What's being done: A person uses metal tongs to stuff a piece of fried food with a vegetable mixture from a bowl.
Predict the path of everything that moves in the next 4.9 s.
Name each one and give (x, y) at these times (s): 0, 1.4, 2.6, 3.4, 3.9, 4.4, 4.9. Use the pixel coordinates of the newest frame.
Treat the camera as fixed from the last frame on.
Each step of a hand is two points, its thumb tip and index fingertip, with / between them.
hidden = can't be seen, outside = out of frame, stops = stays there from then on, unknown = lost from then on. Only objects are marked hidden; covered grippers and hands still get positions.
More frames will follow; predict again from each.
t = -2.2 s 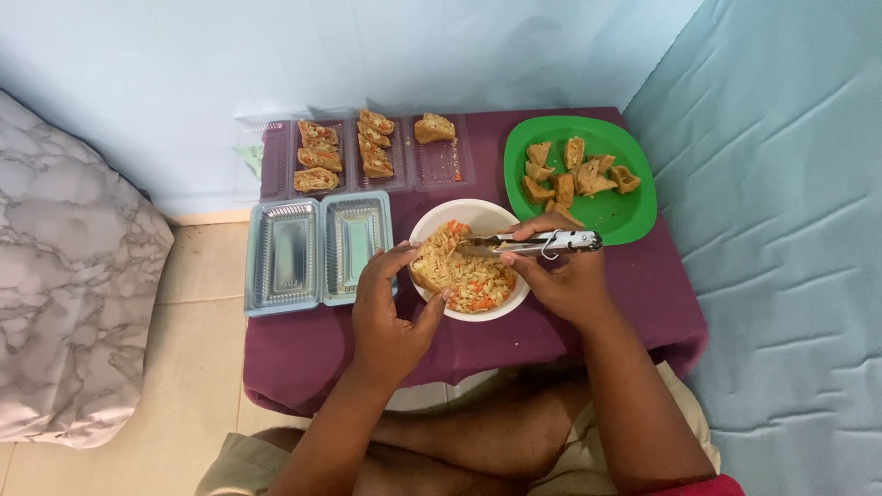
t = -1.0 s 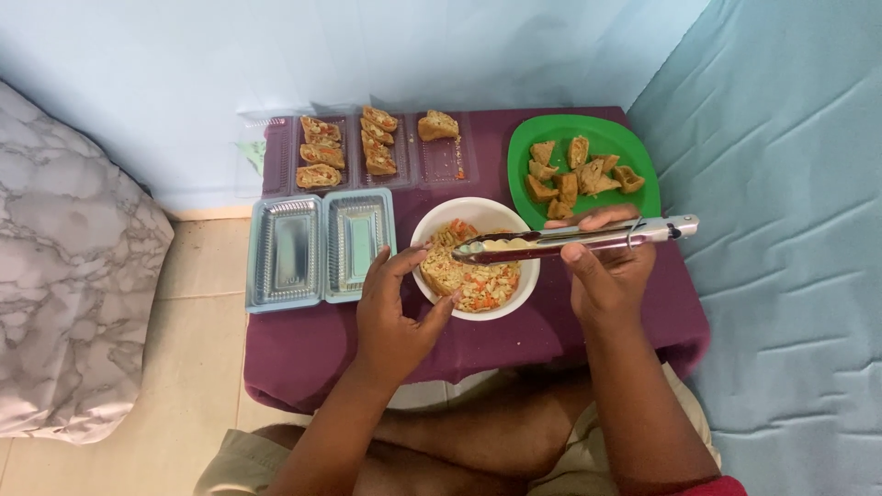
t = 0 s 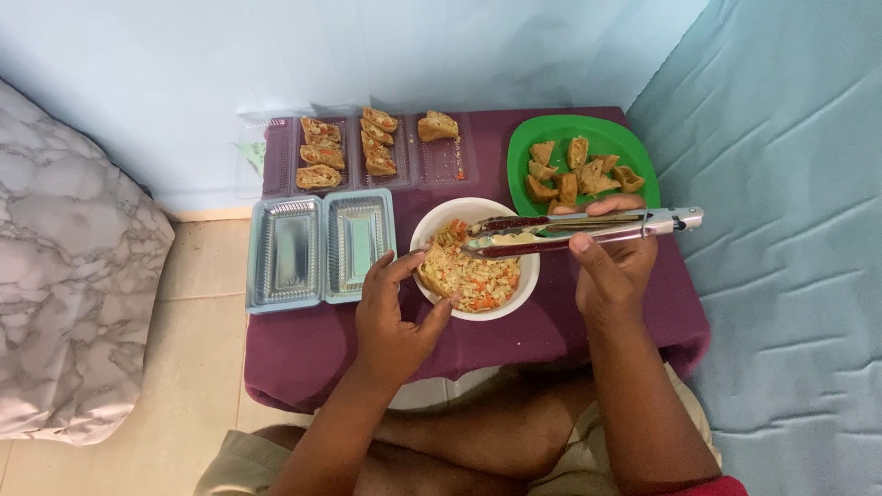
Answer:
metal tongs: (580, 230) (562, 243) (581, 248) (530, 253) (570, 238) (553, 247) (584, 222)
right hand: (574, 233)/(598, 217) (551, 249)/(575, 233) (558, 257)/(585, 239) (500, 272)/(513, 255) (555, 235)/(578, 232) (536, 256)/(563, 234) (577, 233)/(598, 213)

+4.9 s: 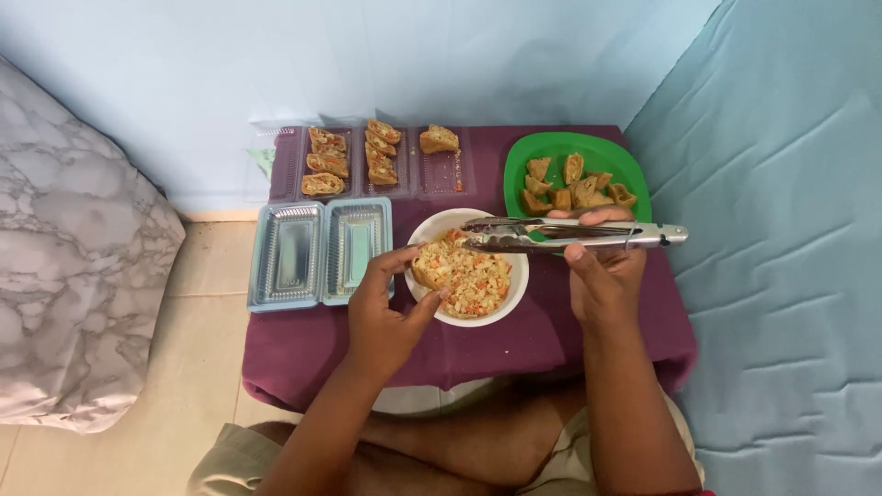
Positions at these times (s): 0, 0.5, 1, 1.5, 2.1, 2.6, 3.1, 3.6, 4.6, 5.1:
metal tongs: (573, 234) (559, 255) (565, 245) (566, 248) (586, 241) (572, 244) (573, 245) (579, 248) (583, 250) (591, 253)
fried tofu piece: (430, 269) (442, 253) (445, 256) (447, 254) (445, 250) (446, 247) (445, 246) (444, 246) (445, 251) (443, 264)
left hand: (445, 292)/(414, 253) (442, 278)/(431, 235) (433, 264)/(429, 240) (458, 278)/(440, 245) (450, 268)/(432, 237) (445, 268)/(430, 238) (447, 266)/(431, 234) (443, 266)/(427, 233) (442, 273)/(427, 237) (442, 279)/(422, 253)
right hand: (566, 244)/(588, 225) (541, 275)/(567, 248) (547, 258)/(571, 237) (545, 261)/(571, 236) (568, 254)/(596, 229) (556, 256)/(582, 235) (553, 256)/(581, 238) (559, 258)/(589, 241) (561, 260)/(589, 244) (562, 266)/(591, 246)

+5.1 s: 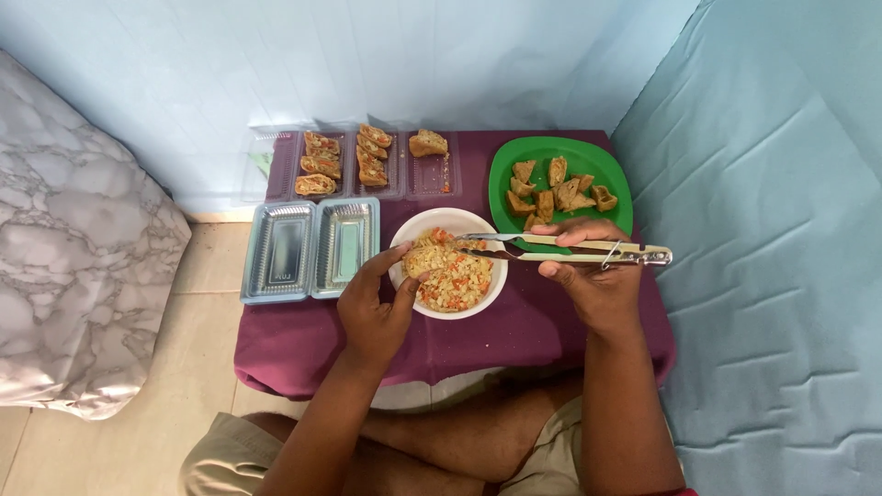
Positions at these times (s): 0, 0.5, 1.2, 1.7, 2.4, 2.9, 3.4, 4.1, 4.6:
metal tongs: (562, 249) (532, 288) (463, 313) (451, 327) (491, 331) (561, 256) (543, 254) (498, 277) (478, 282)
fried tofu piece: (423, 259) (423, 259) (417, 265) (417, 262) (421, 257) (414, 256) (413, 257) (399, 251) (397, 251)
left hand: (422, 273)/(403, 248) (419, 275)/(401, 261) (415, 274)/(411, 259) (419, 271)/(413, 256) (412, 273)/(408, 260) (410, 271)/(393, 249) (405, 269)/(392, 254) (403, 261)/(378, 250) (401, 260)/(376, 250)
right hand: (535, 261)/(563, 243) (492, 281)/(515, 278) (442, 306)/(452, 305) (436, 322)/(434, 319) (471, 337)/(474, 329) (538, 267)/(564, 251) (514, 273)/(533, 245) (469, 297)/(481, 273) (456, 291)/(463, 278)

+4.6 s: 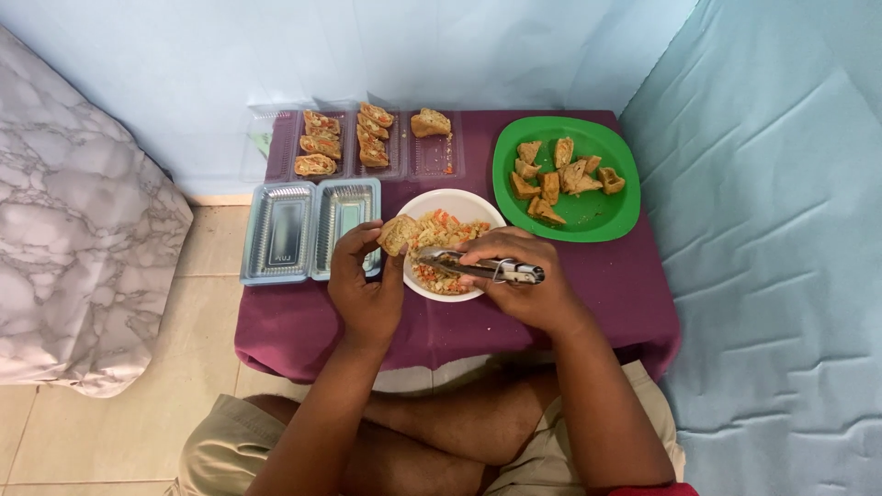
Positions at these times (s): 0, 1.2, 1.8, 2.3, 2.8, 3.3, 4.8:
metal tongs: (481, 266) (483, 260) (479, 252) (461, 259) (463, 259) (457, 282) (471, 261)
right hand: (458, 276)/(465, 262) (464, 273)/(470, 252) (463, 263)/(465, 246) (452, 283)/(448, 249) (448, 273)/(449, 256) (441, 297)/(442, 272) (451, 264)/(456, 256)

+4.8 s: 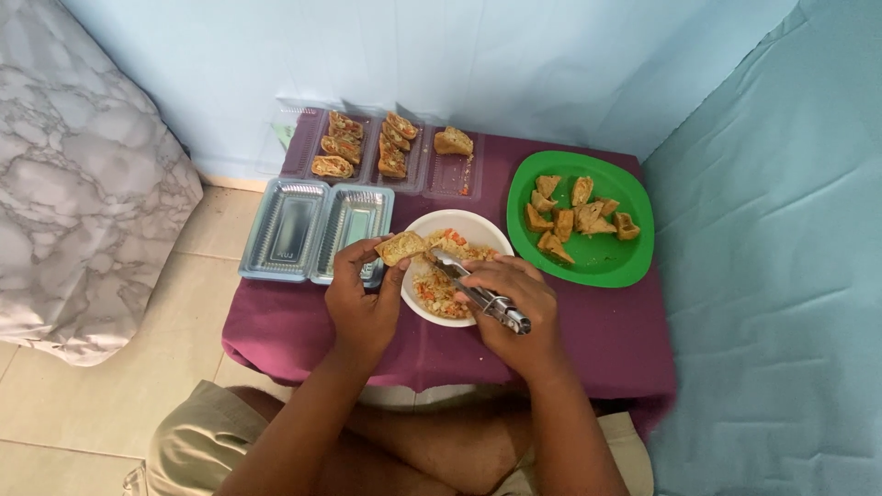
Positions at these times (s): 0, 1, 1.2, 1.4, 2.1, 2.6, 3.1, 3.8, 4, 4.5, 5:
metal tongs: (480, 291) (511, 289) (528, 282) (505, 283) (554, 270) (535, 277) (532, 270) (524, 266) (536, 267) (511, 306) (463, 324)
fried tofu piece: (401, 248) (405, 249) (405, 251) (407, 252) (418, 253) (412, 252) (416, 252) (423, 261) stops
left hand: (406, 259)/(375, 243) (407, 259)/(376, 244) (408, 260)/(379, 243) (409, 262)/(380, 245) (419, 266)/(394, 247) (414, 263)/(389, 247) (417, 264)/(392, 246) (430, 271)/(406, 251) (431, 271)/(408, 252) (421, 269)/(405, 255) (422, 273)/(418, 256)
right hand: (458, 291)/(465, 284) (479, 289)/(494, 281) (490, 290)/(512, 271) (474, 293)/(491, 275) (533, 275)/(557, 263) (500, 290)/(529, 268) (503, 275)/(524, 263) (517, 277)/(539, 258) (526, 278)/(552, 258) (473, 297)/(504, 298) (448, 365)/(448, 313)

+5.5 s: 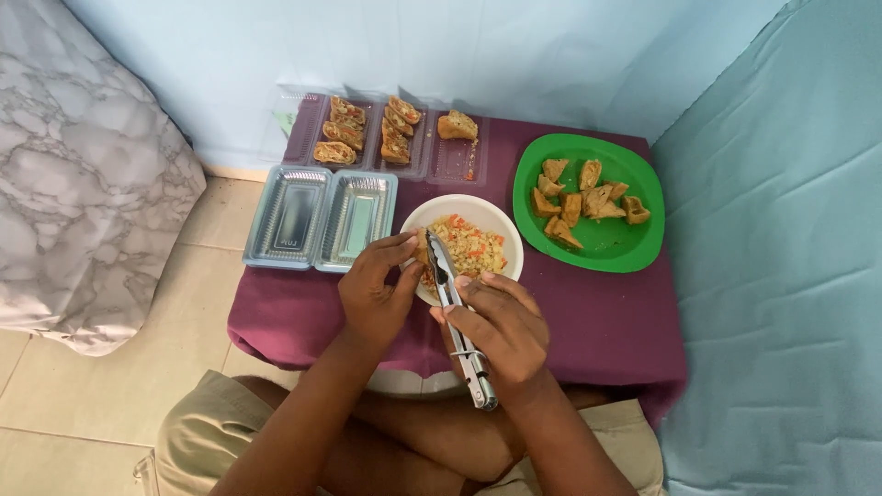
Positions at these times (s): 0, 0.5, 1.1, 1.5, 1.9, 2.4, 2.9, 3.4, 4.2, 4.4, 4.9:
metal tongs: (460, 318) (457, 323) (484, 319) (571, 264) (509, 275) (546, 257) (548, 251) (559, 271) (458, 310) (451, 319) (449, 315)
left hand: (421, 258)/(416, 242) (419, 259)/(411, 242) (415, 258)/(401, 237) (417, 252)/(400, 232) (419, 252)/(398, 232) (422, 253)/(397, 233) (435, 259)/(412, 237) (426, 257)/(405, 239) (426, 259)/(422, 246) stops
right hand: (445, 313)/(442, 310) (440, 324)/(441, 314) (464, 316)/(471, 311) (535, 268)/(566, 257) (480, 289)/(500, 261) (516, 261)/(539, 253) (544, 261)/(571, 248) (522, 271)/(563, 266) (438, 298)/(443, 301) (433, 311)/(434, 308) (434, 312)/(430, 307)

